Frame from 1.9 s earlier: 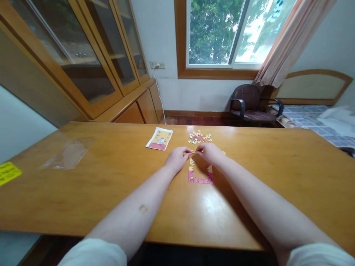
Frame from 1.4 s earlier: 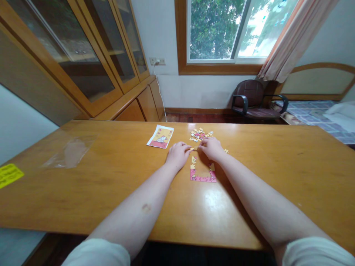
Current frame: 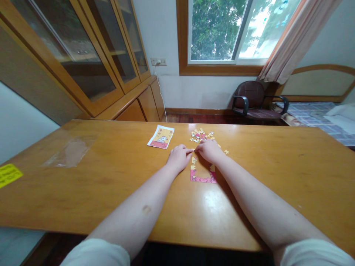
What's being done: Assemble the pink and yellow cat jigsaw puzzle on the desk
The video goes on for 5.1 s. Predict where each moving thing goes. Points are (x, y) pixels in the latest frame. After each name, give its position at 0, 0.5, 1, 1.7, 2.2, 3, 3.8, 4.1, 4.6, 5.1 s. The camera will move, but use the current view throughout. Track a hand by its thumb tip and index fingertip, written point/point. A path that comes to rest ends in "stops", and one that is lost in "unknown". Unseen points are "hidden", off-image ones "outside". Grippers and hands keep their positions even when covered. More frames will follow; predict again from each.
left hand: (191, 154)/(193, 151) (190, 152)/(192, 151) (192, 156)/(193, 156) (190, 155)/(191, 156) (193, 159)/(193, 159) (195, 161)/(196, 151) (194, 159)/(194, 150) stops
right hand: (199, 149)/(196, 151) (197, 150)/(196, 151) (204, 145)/(203, 146) (229, 143)/(227, 144) (221, 150)/(219, 149) (223, 150)/(219, 150) (221, 151)/(217, 151) (219, 152)/(217, 152) (219, 153)/(219, 153) (218, 153)/(216, 152)

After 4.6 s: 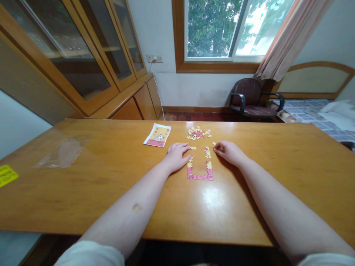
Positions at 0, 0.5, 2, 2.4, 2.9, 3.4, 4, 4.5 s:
yellow puzzle piece: hidden hidden (218, 153) (218, 153) (197, 154) (186, 149) stops
left hand: (191, 156)/(190, 148) (191, 156)/(190, 148) (190, 156)/(191, 149) (186, 152)/(189, 149) (194, 157)/(195, 155) (185, 150)/(185, 152) (179, 153)/(178, 155) (189, 157)/(189, 156)
right hand: (215, 151)/(215, 150) (215, 150)/(213, 149) (219, 153)/(219, 153) (220, 154)/(220, 155) (202, 155)/(201, 155) (205, 152)/(203, 152) (214, 145)/(212, 146) (195, 164)/(192, 162)

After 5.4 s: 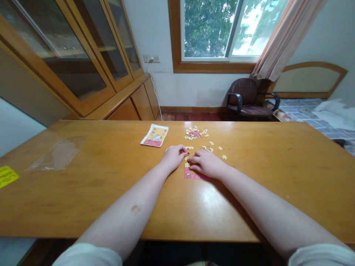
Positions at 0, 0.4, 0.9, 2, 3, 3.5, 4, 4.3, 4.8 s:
yellow puzzle piece: (211, 149) (211, 149) (211, 149) (211, 149) (211, 149) (210, 150) (197, 154) (194, 157) (195, 156)
left hand: (186, 153)/(186, 153) (186, 152)/(186, 151) (185, 150)/(186, 149) (181, 150)/(185, 150) (186, 157)/(188, 156) (186, 158)/(186, 158) (185, 155)/(185, 155) (188, 160)/(189, 160) (191, 172)/(191, 169)
right hand: (190, 168)/(188, 162) (192, 161)/(190, 153) (191, 162)/(189, 150) (191, 162)/(189, 150) (215, 144)/(213, 146) (212, 150)/(212, 150) (200, 155)/(196, 150) (196, 157)/(196, 157) (204, 164)/(205, 156)

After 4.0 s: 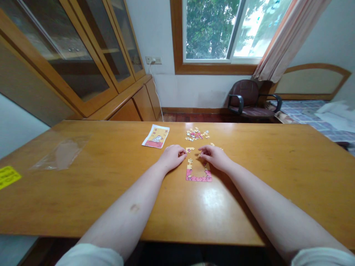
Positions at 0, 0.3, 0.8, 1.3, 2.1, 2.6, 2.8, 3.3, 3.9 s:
yellow puzzle piece: (198, 155) (195, 158) (196, 157) (196, 157) (192, 157) (190, 156) stops
left hand: (186, 156)/(186, 156) (189, 162)/(190, 161) (191, 174)/(191, 170) (191, 175)/(191, 172) (188, 162)/(189, 161) (187, 160)/(188, 159) (187, 159)/(188, 159) (186, 158)/(189, 157) (181, 152)/(182, 151)
right hand: (201, 156)/(197, 151) (197, 158)/(197, 158) (205, 165)/(205, 157) (209, 182)/(209, 175) (195, 170)/(195, 158) (191, 172)/(191, 158) (192, 172)/(190, 160) (190, 179)/(188, 170) (192, 171)/(190, 163)

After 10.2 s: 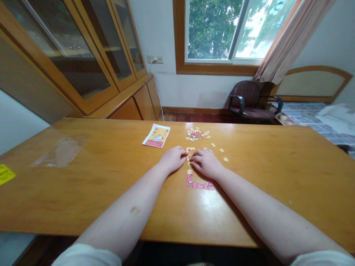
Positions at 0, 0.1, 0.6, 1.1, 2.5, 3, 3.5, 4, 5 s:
yellow puzzle piece: (213, 145) (213, 145) (213, 145) (213, 145) (210, 147) (208, 146) (205, 149) stops
left hand: (188, 157)/(188, 157) (188, 157)/(188, 157) (186, 156)/(188, 155) (186, 155)/(188, 155) (186, 152)/(189, 151) (196, 146)/(196, 145) (203, 152)/(201, 150) (200, 150)/(201, 150) (199, 147)/(199, 144)
right hand: (191, 163)/(190, 161) (191, 163)/(190, 162) (226, 143)/(225, 145) (226, 159)/(227, 159) (211, 147)/(210, 148) (210, 147)/(208, 146) (209, 149)/(207, 150) stops

